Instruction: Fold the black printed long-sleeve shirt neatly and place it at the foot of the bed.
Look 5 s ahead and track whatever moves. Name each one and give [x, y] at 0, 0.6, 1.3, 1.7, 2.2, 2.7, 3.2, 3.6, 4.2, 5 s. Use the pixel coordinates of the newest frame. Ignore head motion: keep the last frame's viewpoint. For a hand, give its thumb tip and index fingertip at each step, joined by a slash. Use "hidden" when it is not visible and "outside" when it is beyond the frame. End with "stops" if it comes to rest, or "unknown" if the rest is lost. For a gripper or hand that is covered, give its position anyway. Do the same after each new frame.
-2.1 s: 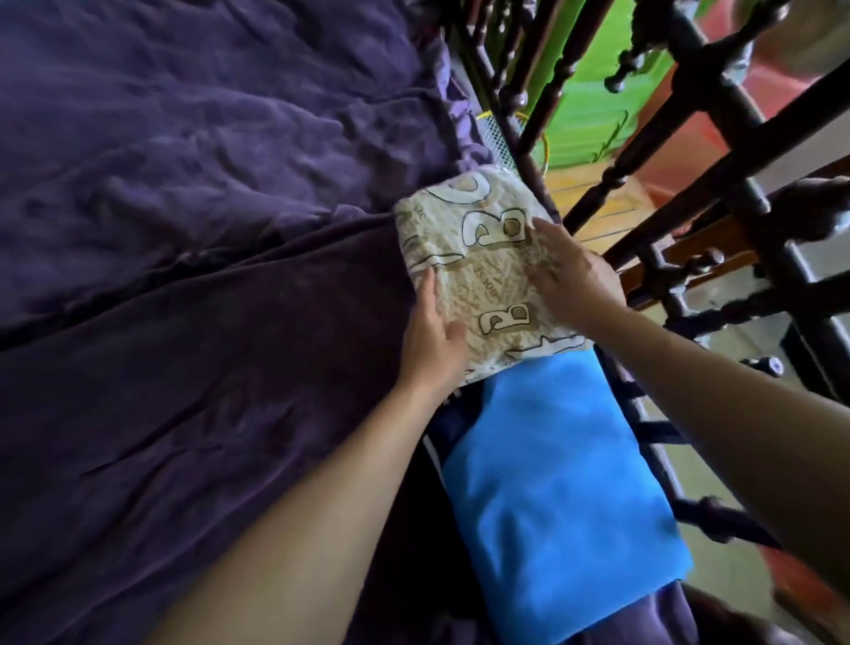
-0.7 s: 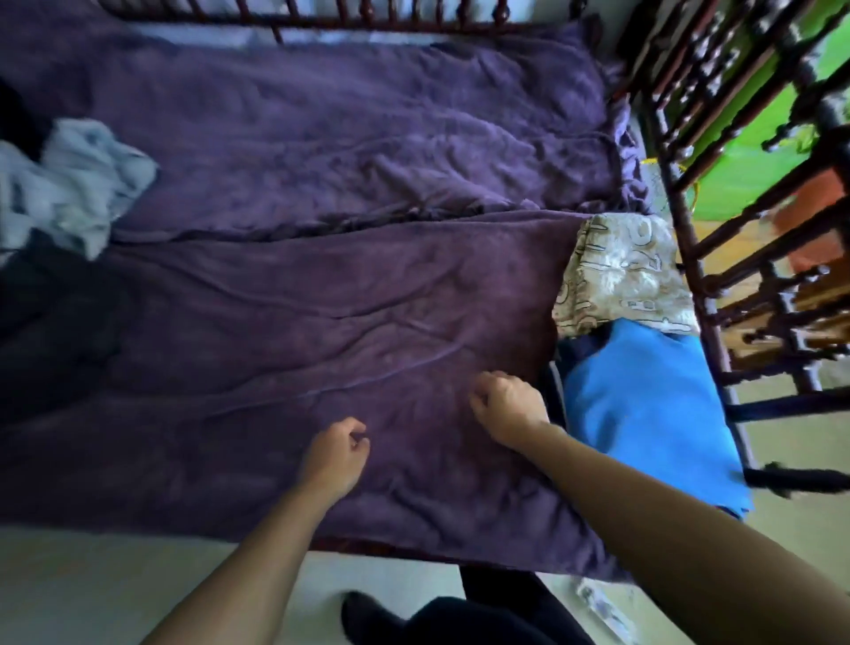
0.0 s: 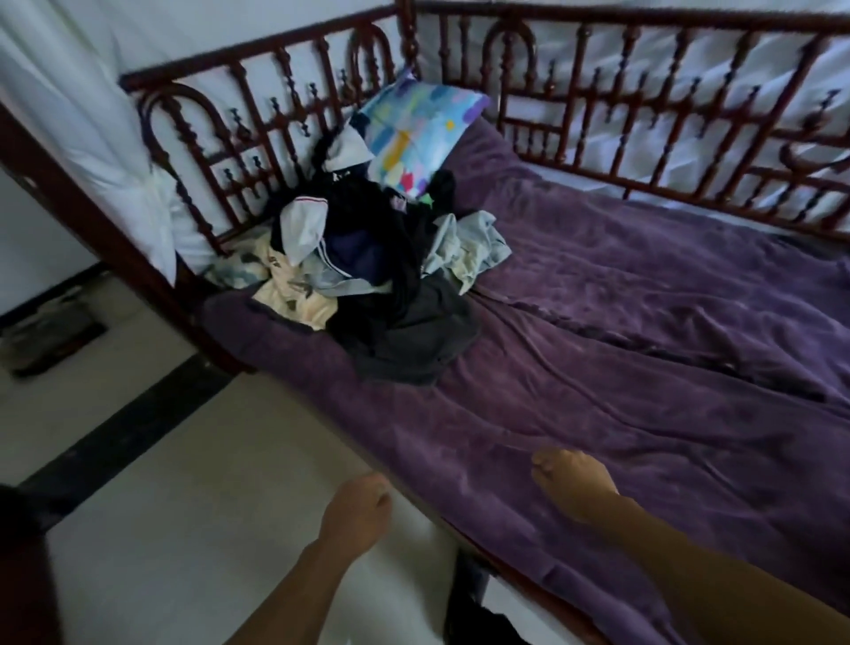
black printed long-sleeve shirt: [385, 226] [385, 226] [382, 225] [385, 255] [369, 288] [366, 304] [363, 304] [355, 285] [346, 242] [290, 158]
left hand: [380, 492]/[384, 504] [316, 354]/[320, 353] [303, 250]/[310, 252] [354, 251]/[375, 240] [296, 303]/[293, 305] [329, 250]/[346, 244] [285, 283]/[286, 282] [335, 249]/[339, 249] [294, 120]/[282, 130] outside
right hand: [534, 466]/[530, 459] [413, 339]/[415, 340] [394, 246]/[401, 242] [355, 322]/[361, 322] [364, 353]/[371, 355] [373, 257]/[385, 240] [356, 243]/[354, 231] [349, 249]/[351, 240] [379, 177]/[392, 177] [236, 9]/[282, 27]

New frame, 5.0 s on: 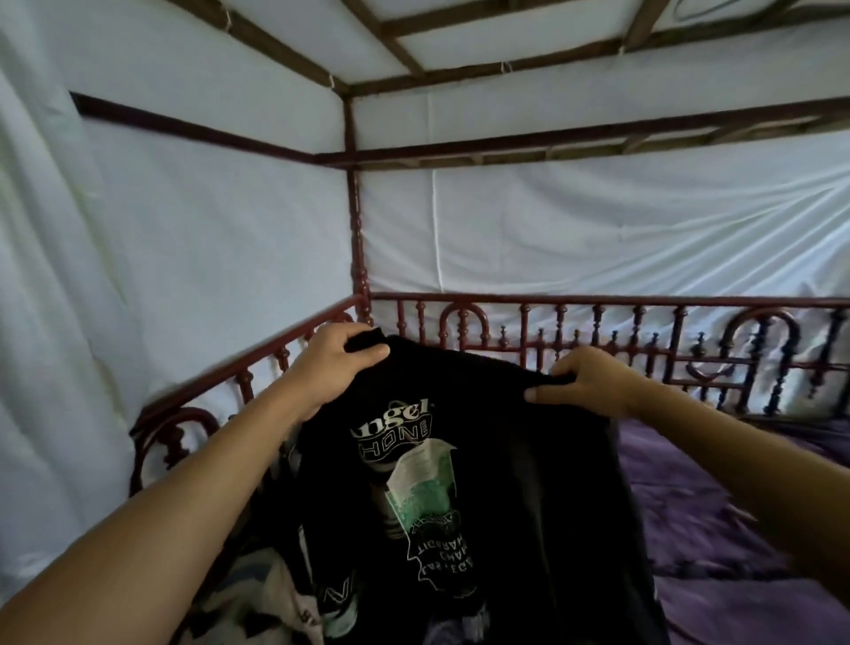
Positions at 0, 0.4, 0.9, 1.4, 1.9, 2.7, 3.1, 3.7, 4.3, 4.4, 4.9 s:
black printed long-sleeve shirt: [471, 499] [432, 561] [472, 513] [559, 554] [525, 570] [616, 582] [750, 633] outside outside outside outside
left hand: [389, 349]/[390, 337] [415, 389]/[398, 409] [390, 340]/[386, 342] [447, 387]/[463, 386] [445, 347]/[436, 352] [511, 370]/[515, 365] [664, 426]/[669, 428] outside outside [837, 635]/[828, 631] [715, 617]/[678, 591]
right hand: [524, 393]/[572, 401] [581, 451]/[589, 425] [653, 322]/[656, 331] [707, 288]/[719, 330] [693, 373]/[740, 420] [791, 527]/[822, 559] outside outside outside outside outside/[845, 605]

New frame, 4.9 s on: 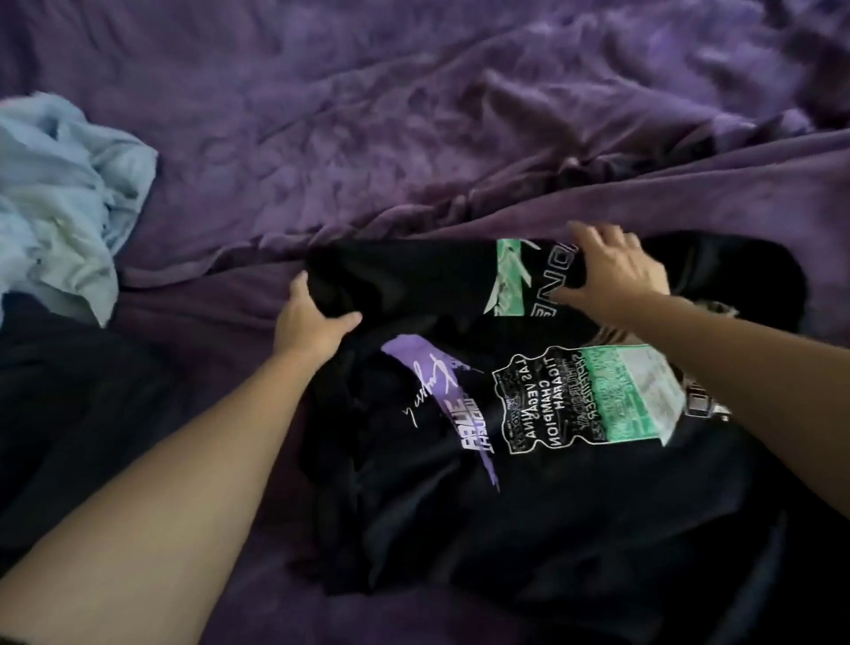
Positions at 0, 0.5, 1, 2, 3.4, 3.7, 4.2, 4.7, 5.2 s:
black printed long-sleeve shirt: [558, 432] [564, 412] [551, 392] [563, 447] [596, 551] [576, 504] [585, 505] [555, 483] [542, 500]
left hand: [355, 316]/[317, 285] [391, 318]/[364, 302] [314, 276]/[305, 272] [358, 588]/[341, 584] outside outside [338, 594]/[330, 589] [350, 562]/[338, 536] [366, 595]/[332, 563]
right hand: [553, 296]/[570, 235] [642, 162]/[658, 132] [562, 283]/[561, 240] [608, 627]/[609, 616] outside [797, 611]/outside [754, 562]/[779, 556] [748, 597]/[767, 553] [677, 639]/[688, 593]

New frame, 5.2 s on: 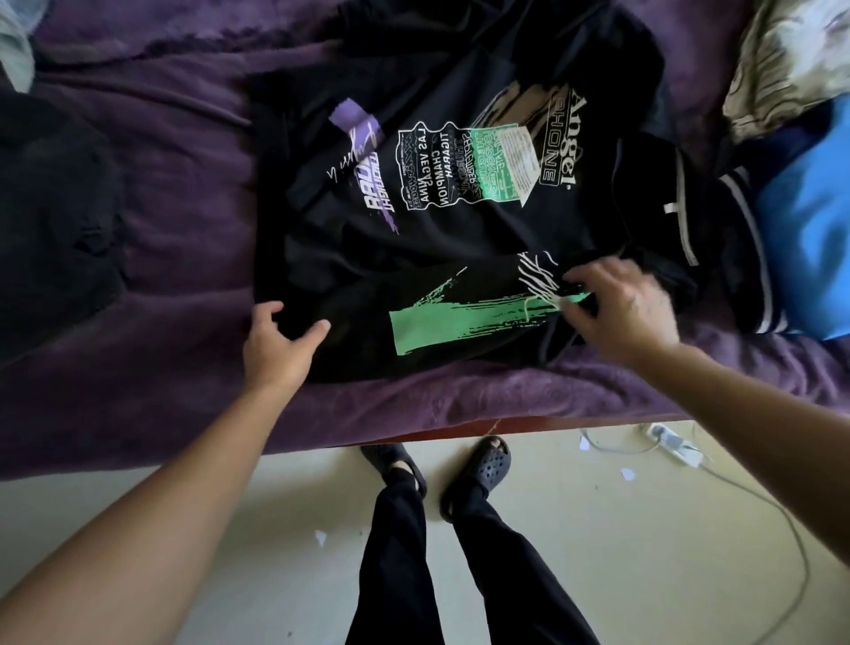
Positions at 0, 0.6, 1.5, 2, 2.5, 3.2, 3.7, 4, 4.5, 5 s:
black printed long-sleeve shirt: [465, 213] [461, 206] [479, 122] [483, 126] [502, 125] [480, 126] [465, 136] [467, 120] [483, 126] [485, 141]
left hand: [320, 325]/[287, 308] [369, 389]/[375, 330] [288, 97]/[277, 85] [373, 142]/[365, 109] [382, 15]/[356, 18] [305, 96]/[282, 71] [260, 129]/[269, 103] [319, 109]/[315, 79] [405, 133]/[410, 102] [541, 166]/[551, 139]
right hand: [561, 303]/[570, 272] [556, 371]/[550, 296] [586, 57]/[592, 66] [555, 100]/[552, 75] outside [543, 124]/[539, 91] [477, 54]/[480, 41] [471, 94]/[464, 50] [643, 77]/[687, 47] [674, 97]/[667, 93]

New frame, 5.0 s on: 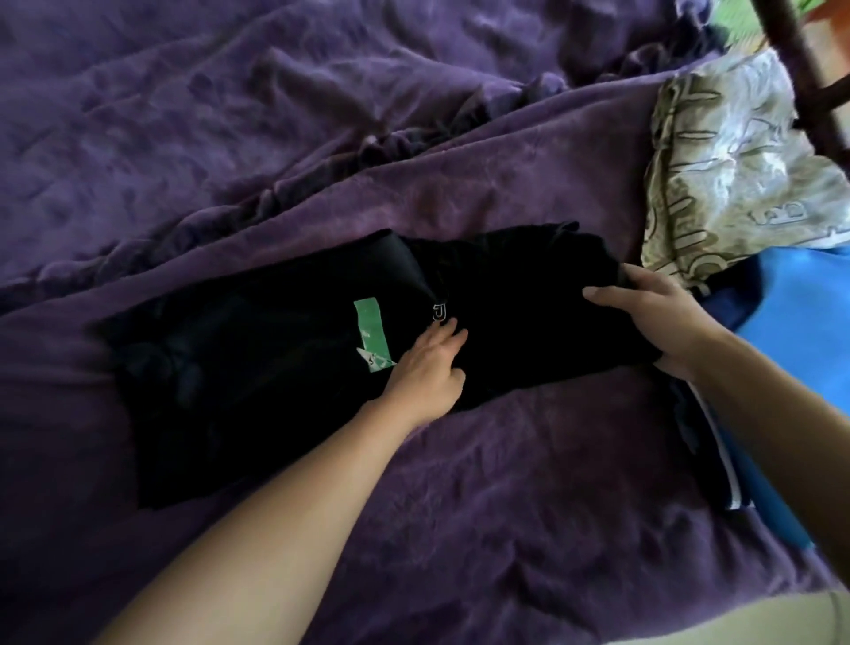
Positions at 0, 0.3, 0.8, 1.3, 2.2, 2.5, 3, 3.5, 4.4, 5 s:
black printed long-sleeve shirt: [385, 346] [302, 355] [289, 363] [295, 363] [176, 401] [176, 401] [181, 401] [192, 408] outside [768, 149]
left hand: [453, 363]/[461, 320] [263, 363]/[282, 346] [354, 412]/[344, 364] [315, 404]/[317, 380] [38, 507]/[65, 493] [194, 452]/[164, 412] [159, 444]/[127, 405] [163, 401]/[117, 369] [839, 186]/[794, 122] [709, 159]/[747, 88]
right hand: [580, 294]/[573, 281] [371, 348]/[369, 322] [363, 323]/[342, 276] [389, 275]/[419, 232] [128, 436]/[132, 407] [158, 347]/[135, 303] [172, 346]/[174, 290] [228, 388]/[236, 325] outside [768, 170]/[782, 113]

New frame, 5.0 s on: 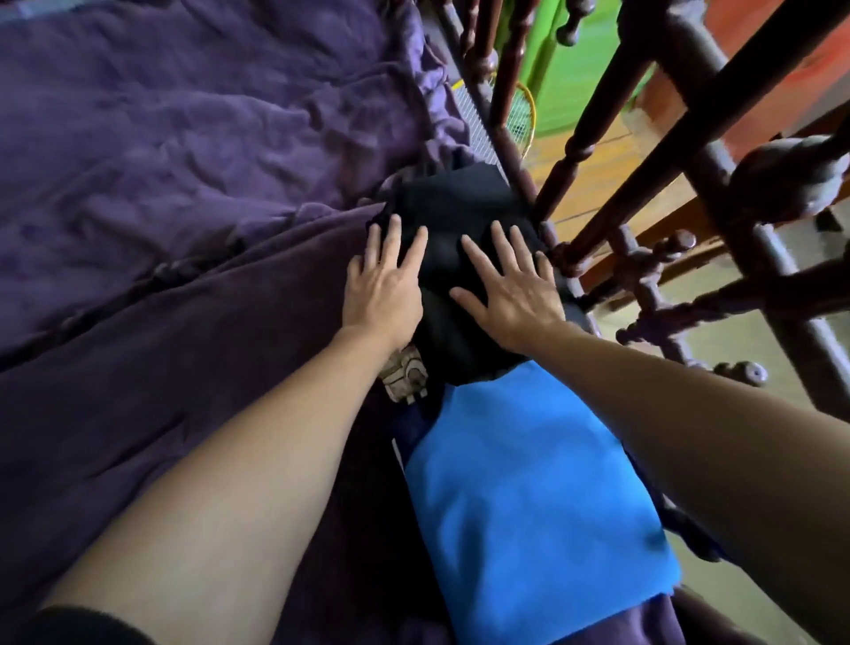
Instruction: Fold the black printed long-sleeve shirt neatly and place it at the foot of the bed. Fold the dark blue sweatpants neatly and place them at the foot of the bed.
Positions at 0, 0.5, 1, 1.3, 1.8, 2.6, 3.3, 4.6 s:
left hand: [407, 280]/[418, 221] [369, 346]/[370, 309] outside outside unknown
right hand: [455, 289]/[468, 236] [450, 314]/[464, 262] outside/[182, 627] outside outside outside outside unknown

